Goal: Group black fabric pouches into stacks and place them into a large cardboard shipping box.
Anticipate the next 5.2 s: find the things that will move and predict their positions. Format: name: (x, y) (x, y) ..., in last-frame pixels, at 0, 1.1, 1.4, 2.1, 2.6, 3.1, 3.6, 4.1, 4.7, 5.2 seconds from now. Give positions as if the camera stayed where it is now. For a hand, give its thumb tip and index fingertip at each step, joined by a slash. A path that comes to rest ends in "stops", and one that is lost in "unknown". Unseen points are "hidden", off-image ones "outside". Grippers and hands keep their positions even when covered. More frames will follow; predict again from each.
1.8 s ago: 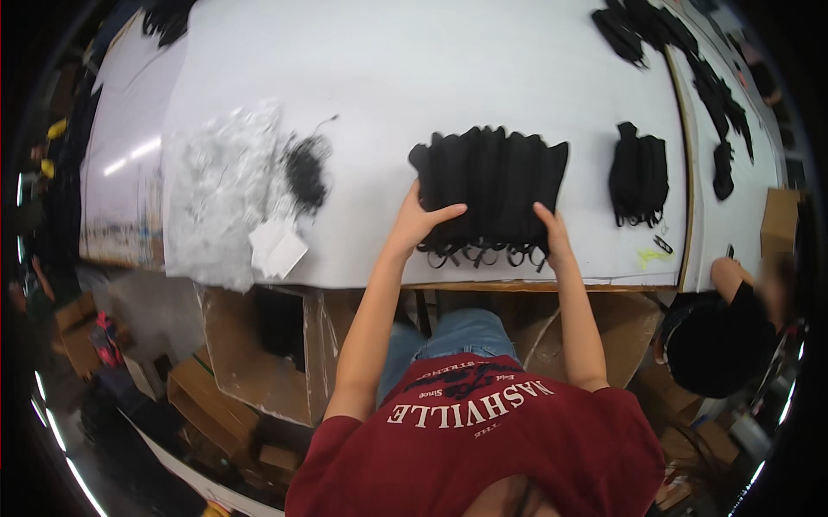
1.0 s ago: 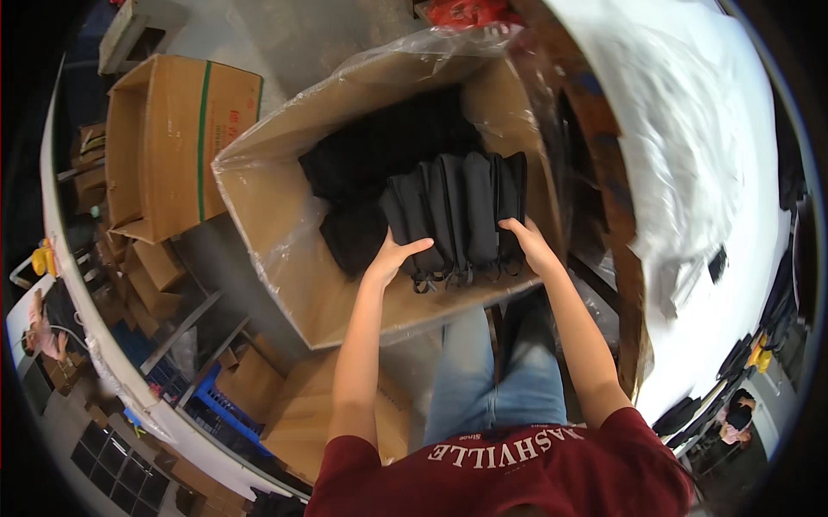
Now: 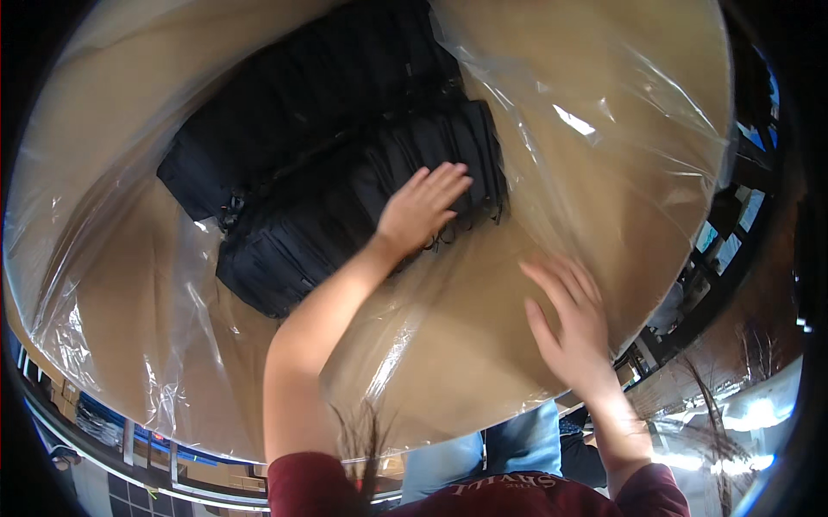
loose pile of black pouches: (721, 321) (721, 321) (721, 321) (721, 321) (721, 321) (719, 320) (721, 328) (714, 357) (705, 371) (705, 371)
left hand: (454, 215)/(470, 180) (357, 172)/(341, 140) (326, 232)/(312, 210) (664, 432)/(661, 425) (704, 361)/(704, 354) (720, 336)/(738, 324) (733, 335)/(739, 312) (723, 349)/(723, 334) (697, 372)/(702, 359) (719, 398)/(723, 366)
right hand: (541, 299)/(538, 265) (570, 369)/(565, 357) (561, 352)/(554, 347) (639, 448)/(634, 445) (695, 383)/(699, 378) (719, 332)/(726, 339) (719, 342)/(724, 346) (707, 382)/(718, 379) (682, 403)/(696, 401) (696, 415)/(698, 400)

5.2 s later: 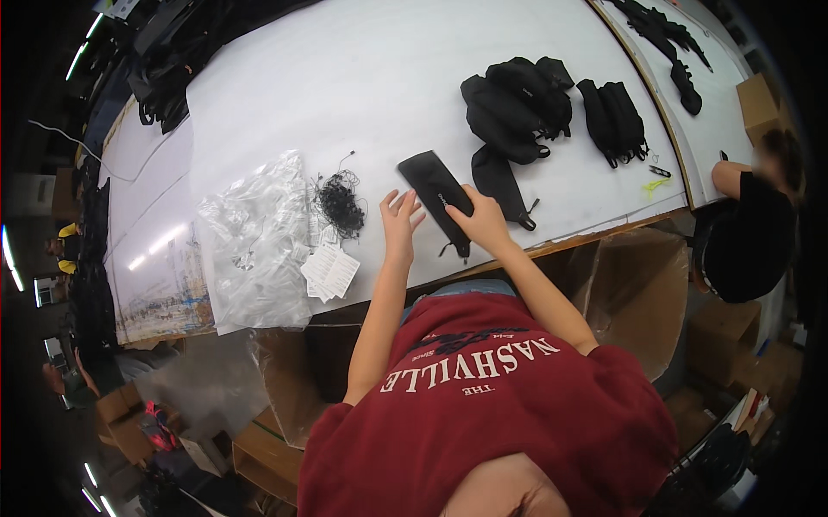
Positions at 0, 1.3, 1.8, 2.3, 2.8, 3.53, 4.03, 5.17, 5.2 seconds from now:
black fabric pouch: (435, 198) (424, 214) (428, 205) (424, 192) (437, 199) (434, 196) (435, 189) (421, 194) (421, 193)
black fabric pouch: (499, 185) (499, 185) (498, 178) (449, 189) (463, 195) (460, 201) (459, 194) (445, 190) (444, 190)
left hand: (415, 192)/(402, 190) (364, 180)/(381, 189) (439, 195)/(426, 196) (444, 192)/(427, 168) (440, 202)/(421, 192) (445, 182)/(428, 179) (454, 182)/(438, 181) (445, 188)/(409, 178) (446, 187)/(409, 178)
right hand: (447, 212)/(454, 195) (433, 228)/(434, 209) (496, 205)/(499, 178) (464, 204)/(461, 186) (458, 211)/(463, 176) (459, 201)/(461, 183) (461, 192)/(459, 177) (457, 199)/(452, 166) (465, 192)/(459, 158)

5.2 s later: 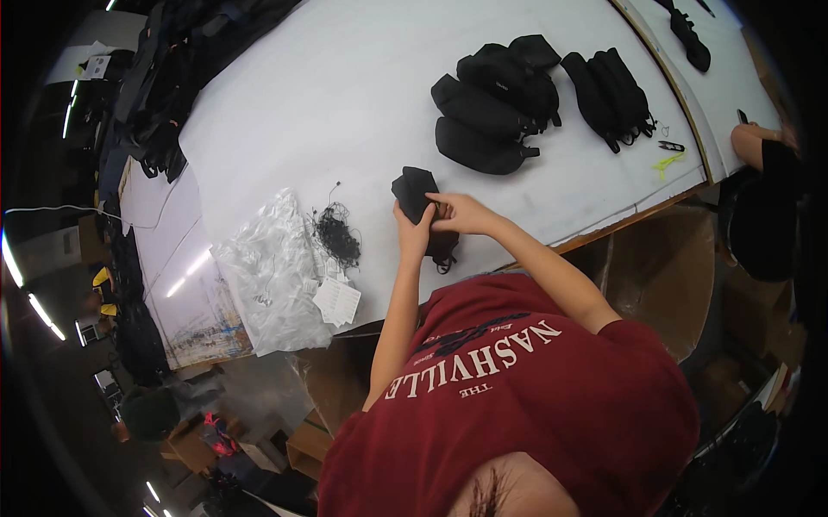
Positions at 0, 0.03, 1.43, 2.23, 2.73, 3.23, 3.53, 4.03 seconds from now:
black fabric pouch: (410, 213) (410, 212) (416, 216) (418, 207) (422, 213) (422, 211) (423, 208) (427, 205)
black fabric pouch: (477, 149) (477, 149) (446, 203) (447, 198) (449, 198) stops
black fabric pouch: (481, 114) (481, 114) (464, 106) (457, 191) (463, 193) (456, 190) (454, 187) (465, 187)
black fabric pouch: hidden hidden hidden (467, 104) (464, 103) (471, 176) (465, 182) (478, 184)
left hand: (432, 205)/(399, 197) (432, 204)/(398, 197) (450, 203)/(416, 197) (460, 197)/(402, 187) (463, 197)/(401, 190) (460, 196)/(398, 185) (469, 189)/(403, 178) (473, 191)/(407, 180)
right hand: (446, 214)/(435, 181) (452, 206)/(441, 172) (491, 118)/(488, 98) (471, 200)/(462, 184) (478, 128)/(479, 113) (477, 193)/(480, 176) (472, 204)/(473, 179) (503, 98)/(498, 79)

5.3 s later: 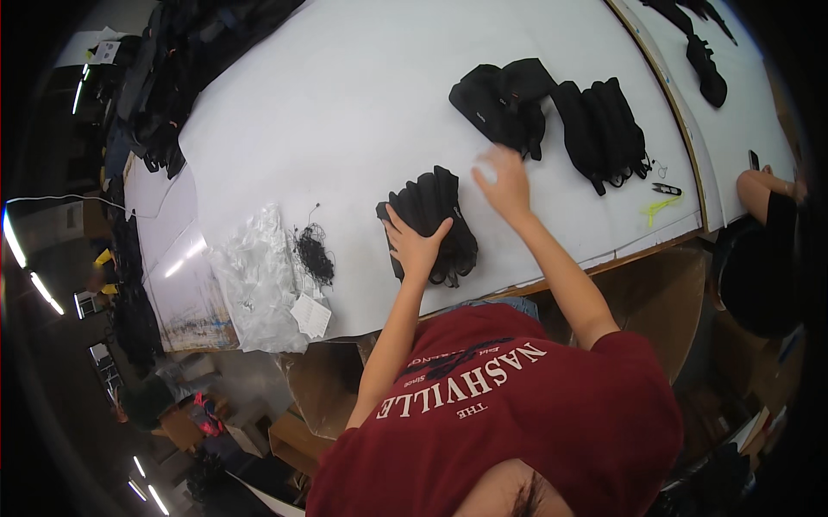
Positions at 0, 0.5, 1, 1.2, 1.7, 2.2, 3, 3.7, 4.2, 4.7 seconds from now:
black fabric pouch: (485, 111) (461, 185) (471, 208) (474, 209) (479, 207) (476, 208) (477, 209) (536, 209) (519, 212) (504, 251)
right hand: (475, 182)/(479, 153) (468, 204)/(478, 175) (470, 219)/(476, 197) (471, 223)/(474, 199) (458, 150)/(480, 141) (468, 211)/(481, 183) (480, 217)/(496, 198) (518, 205)/(500, 201) (525, 201)/(509, 193) (498, 228)/(484, 223)

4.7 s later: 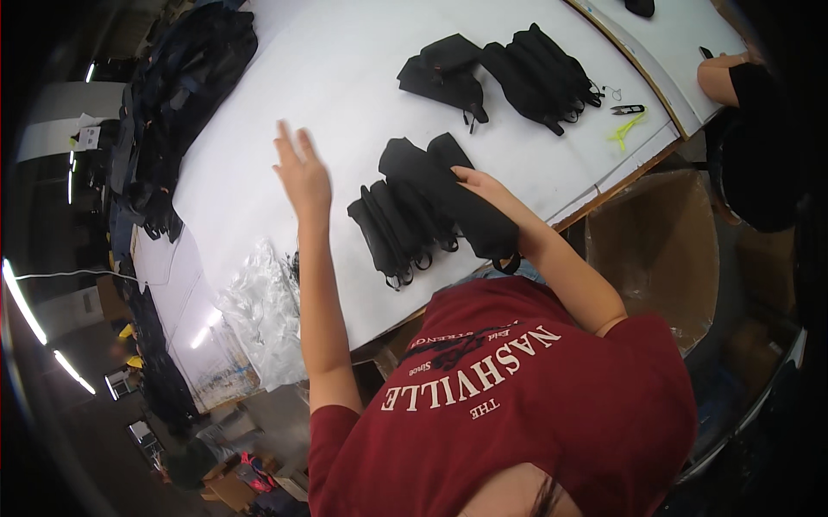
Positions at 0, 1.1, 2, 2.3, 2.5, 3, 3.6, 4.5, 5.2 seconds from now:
black fabric pouch: (450, 198) (457, 168) (494, 162) (447, 180) (439, 183) (431, 179) stops
black fabric pouch: hidden hidden (451, 53) (451, 53) (451, 53) (445, 57) (457, 141) (449, 177) (441, 167)
left hand: (325, 134)/(304, 115) (485, 308)/(504, 278) (445, 194)/(459, 180) (422, 212)/(429, 190) (424, 210)/(426, 187) (456, 206)/(453, 175) (453, 204)/(434, 166) (452, 196)/(444, 161) (452, 190)/(453, 164)
right hand: (442, 181)/(431, 184) (450, 149)/(437, 156) (488, 160)/(473, 163) (453, 170)/(449, 174) (450, 171)/(455, 155) (451, 79)/(439, 44) (481, 156)/(478, 157) (456, 198)/(455, 170) (459, 185)/(456, 164)

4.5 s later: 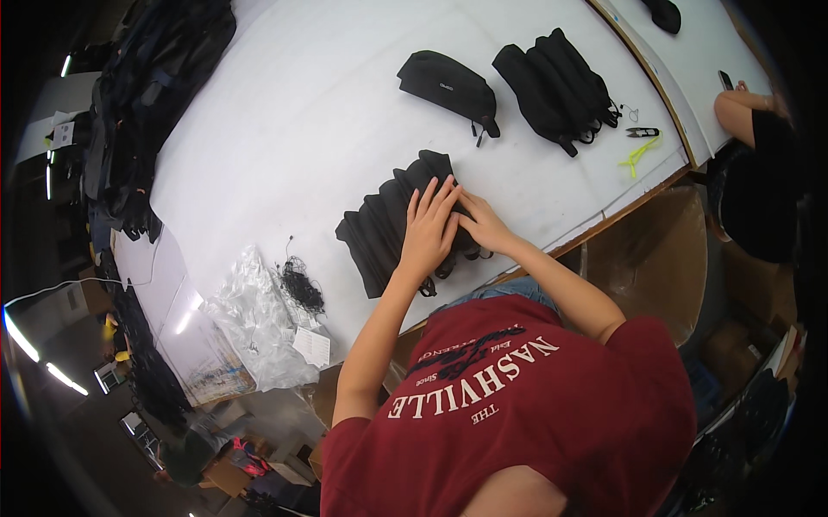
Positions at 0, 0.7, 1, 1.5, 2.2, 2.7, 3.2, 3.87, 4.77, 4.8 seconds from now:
black fabric pouch: (453, 196) (448, 192) (458, 194) (458, 194) (482, 165) (453, 187) stops
black fabric pouch: (449, 87) (449, 87) (443, 82) (455, 152) (579, 138) (472, 175) (480, 173) (469, 182) stops
black fabric pouch: hidden hidden hidden (440, 80) (440, 80) (440, 80) (440, 80) (440, 80) (495, 156) (491, 161)
left hand: (455, 218)/(449, 182) (455, 211)/(458, 183) (460, 209)/(460, 189) (367, 152)/(327, 122) (499, 198)/(521, 181) (458, 219)/(469, 203) (469, 214)/(464, 187) (474, 194)/(475, 165) (467, 194)/(467, 166) (468, 194)/(468, 164)
right hand: (456, 214)/(455, 183) (462, 203)/(458, 178) (468, 83)/(473, 66) (484, 149)/(480, 136) (594, 133)/(600, 116) (491, 170)/(480, 169) (495, 166)/(490, 157) (477, 192)/(478, 170) (511, 164)/(499, 146) (509, 169)/(497, 150)

